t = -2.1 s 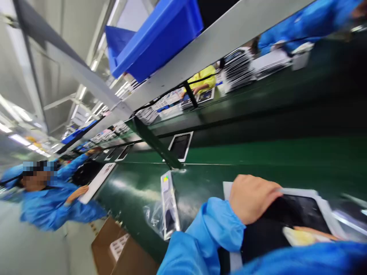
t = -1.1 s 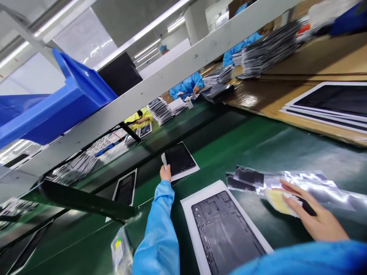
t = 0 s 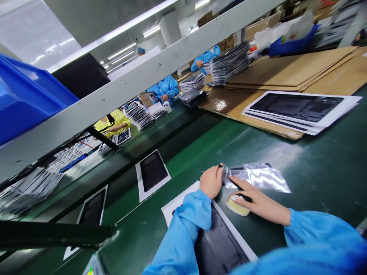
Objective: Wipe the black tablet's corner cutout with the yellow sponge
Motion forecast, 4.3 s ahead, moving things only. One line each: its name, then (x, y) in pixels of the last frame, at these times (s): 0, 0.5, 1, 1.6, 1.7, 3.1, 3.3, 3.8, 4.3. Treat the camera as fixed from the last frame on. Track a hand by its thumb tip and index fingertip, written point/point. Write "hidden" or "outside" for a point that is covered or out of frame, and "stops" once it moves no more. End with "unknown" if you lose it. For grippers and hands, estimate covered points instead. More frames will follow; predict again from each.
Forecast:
yellow sponge with white cloth: (238, 205) (237, 226) (214, 228) (205, 197) (204, 200) (204, 202) stops
small black film patch: (224, 173) (213, 197) (201, 215) (192, 208) (192, 209) stops
left hand: (220, 169)/(223, 165) (219, 200)/(216, 184) (192, 213)/(194, 210) (181, 209)/(184, 204) (181, 210)/(185, 205) (184, 210)/(187, 206) stops
right hand: (232, 199)/(228, 199) (234, 211)/(224, 213) (209, 217)/(209, 224) (200, 193)/(203, 189) (200, 198)/(202, 192) (201, 202)/(201, 196) stops

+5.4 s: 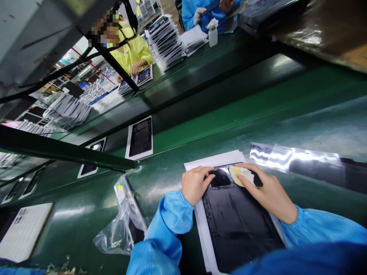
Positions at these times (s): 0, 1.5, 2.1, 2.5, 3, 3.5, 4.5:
yellow sponge with white cloth: (241, 176) (242, 171) (257, 175) (254, 179) (253, 183) (252, 181) (253, 197)
left hand: (211, 175)/(213, 169) (200, 190)/(217, 187) (215, 167)/(213, 166) (211, 163)/(210, 167) (209, 166)/(209, 170) (210, 161)/(210, 164) (212, 161)/(214, 160)
right hand: (239, 175)/(235, 168) (237, 172)/(232, 166) (262, 167)/(251, 166) (259, 171)/(243, 165) (255, 173)/(239, 167) (254, 171)/(239, 165) (255, 183)/(237, 180)

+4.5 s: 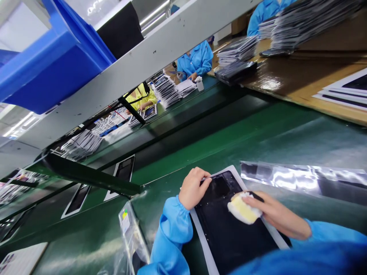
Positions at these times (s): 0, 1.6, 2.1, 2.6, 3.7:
yellow sponge with white cloth: (244, 209) (320, 206) hidden hidden (347, 206)
black tablet shell on white sheet: (233, 225) (187, 154) stops
small black film patch: hidden hidden hidden (295, 176) (308, 182)
clear plastic backing strip: (304, 180) (336, 185) outside outside hidden
clear strip with black patches: hidden (286, 176) (303, 178) (307, 178) (307, 179)
left hand: (208, 179)/(211, 178) (317, 212)/(331, 199) (306, 200)/(293, 174) (307, 200)/(296, 176) (296, 190)/(302, 184)
right hand: (241, 193)/(231, 195) (338, 198)/(324, 188) unknown

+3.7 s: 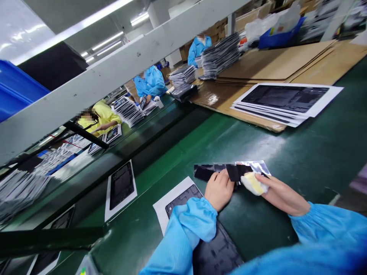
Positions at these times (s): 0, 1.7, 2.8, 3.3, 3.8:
yellow sponge with white cloth: (254, 183) hidden (196, 194) stops
small black film patch: (235, 173) (184, 203) stops
clear strip with black patches: (232, 171) hidden (224, 183) stops
left hand: (231, 181)/(235, 175) (174, 201)/(176, 203) (177, 202)/(179, 203) stops

